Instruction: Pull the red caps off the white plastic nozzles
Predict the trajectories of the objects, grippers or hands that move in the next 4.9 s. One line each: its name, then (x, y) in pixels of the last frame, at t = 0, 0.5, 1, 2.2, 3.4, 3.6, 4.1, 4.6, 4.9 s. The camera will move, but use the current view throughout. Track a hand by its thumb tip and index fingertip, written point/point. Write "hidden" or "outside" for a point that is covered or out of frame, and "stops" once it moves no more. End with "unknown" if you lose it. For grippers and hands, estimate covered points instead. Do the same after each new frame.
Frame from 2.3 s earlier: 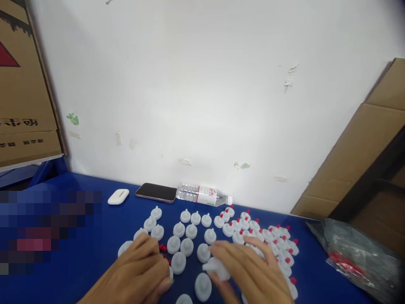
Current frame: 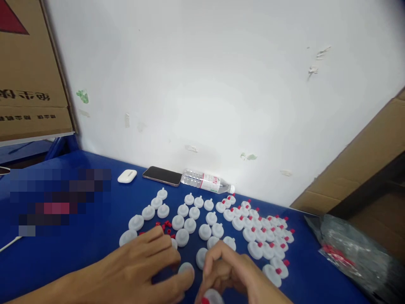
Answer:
white plastic nozzle: (213, 298) hidden hidden (210, 286) stops
white plastic nozzle: (249, 234) (249, 234) (249, 234) (249, 234) (191, 271) (192, 274) (189, 276) (248, 223) (245, 228)
left hand: (178, 286)/(191, 276) (173, 300)/outside unknown
right hand: outside/(204, 280) outside/(192, 294) unknown

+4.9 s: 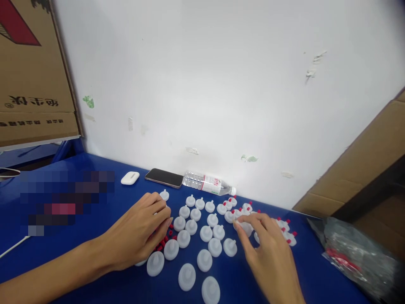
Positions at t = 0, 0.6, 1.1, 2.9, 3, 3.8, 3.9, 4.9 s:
white plastic nozzle: (245, 229) (228, 233) (223, 236) stops
white plastic nozzle: hidden hidden (238, 224) hidden (229, 252) (226, 225) stops
white plastic nozzle: (229, 217) (229, 217) (229, 217) (229, 217) (229, 217) (229, 217) (228, 214) (188, 285)
left hand: (169, 217)/(163, 232) (169, 223)/(162, 241) (170, 225)/(164, 240) unknown
right hand: (241, 223)/(238, 223) (234, 227)/(228, 230) (243, 222)/(236, 221) unknown

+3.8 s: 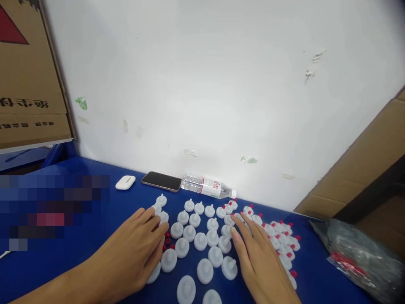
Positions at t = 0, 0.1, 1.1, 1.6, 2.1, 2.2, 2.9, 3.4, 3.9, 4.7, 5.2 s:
white plastic nozzle: (229, 220) (229, 219) (187, 303) (222, 263) (251, 228) (251, 226) (219, 227) stops
white plastic nozzle: (239, 219) (239, 219) (239, 219) (239, 219) (239, 219) (239, 219) (239, 219) (239, 219) (239, 218) (190, 291) (187, 300)
small red cap: hidden hidden (241, 214) (241, 214) (241, 214) (241, 214) (241, 214) (241, 212) (241, 211) (215, 243) (172, 297)
left hand: (161, 238)/(162, 247) (162, 237)/(161, 250) outside/(178, 303) unknown

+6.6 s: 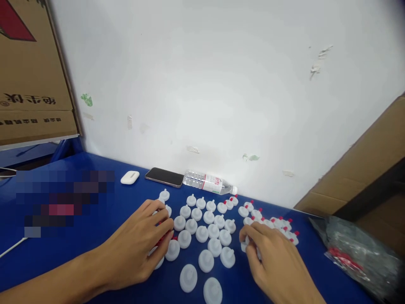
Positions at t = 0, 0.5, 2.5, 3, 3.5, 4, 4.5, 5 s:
white plastic nozzle: (247, 245) (241, 265) (214, 261) stops
white plastic nozzle: hidden hidden (256, 249) (242, 244) (248, 220) (202, 258) (193, 270) (187, 273)
small red cap: hidden hidden hidden hidden (256, 216) (196, 279) hidden hidden
right hand: (252, 240)/(243, 243) (247, 247)/(235, 244) (253, 224)/(259, 243) (240, 227)/(245, 246) (251, 219)/(250, 218) (210, 266)/(196, 261) (196, 277)/(185, 280) (189, 279)/(187, 274)

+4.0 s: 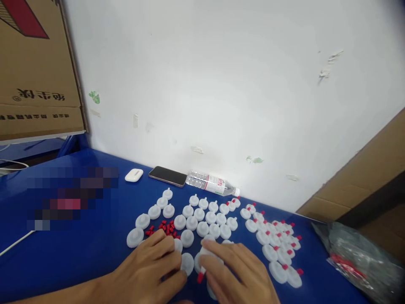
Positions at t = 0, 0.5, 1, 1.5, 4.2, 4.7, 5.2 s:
white plastic nozzle: (206, 258) (197, 269) (191, 271) hidden hidden hidden hidden
white plastic nozzle: (252, 225) (252, 225) (252, 225) hidden hidden (204, 238) (204, 229)
left hand: (197, 295)/(181, 284) (192, 271)/(185, 286) (188, 276)/(182, 290) (166, 244)/(176, 257) (180, 292)/outside (175, 228)/(172, 240) (175, 231)/(172, 240)
right hand: (214, 265)/(200, 260) (200, 275)/(190, 278) (193, 277)/(191, 272) (244, 238)/(237, 229) unknown

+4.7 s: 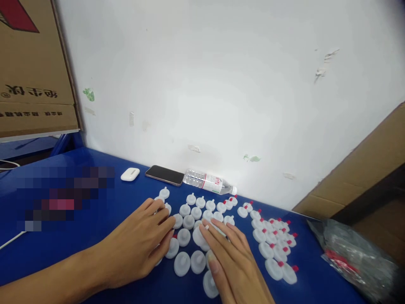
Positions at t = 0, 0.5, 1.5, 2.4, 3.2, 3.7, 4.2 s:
white plastic nozzle: (201, 237) (201, 228) (199, 227) (199, 227) hidden hidden hidden
white plastic nozzle: (221, 207) (221, 207) (221, 207) (221, 207) (219, 206) (196, 243) (191, 252)
small red cap: (225, 202) (225, 202) (225, 202) (225, 202) (222, 201) (184, 241) hidden
left hand: (172, 228)/(168, 239) (172, 230)/(169, 240) (168, 234)/(173, 239) (171, 296)/(176, 290) (159, 256)/(171, 258) (170, 246)/(179, 242) (167, 270)/(170, 274)
right hand: (211, 257)/(201, 227) (204, 259)/(195, 230) (215, 258)/(203, 248) (234, 251)/(219, 246) (226, 202)/(222, 198) (197, 245)/(186, 246) (189, 266)/(179, 251)

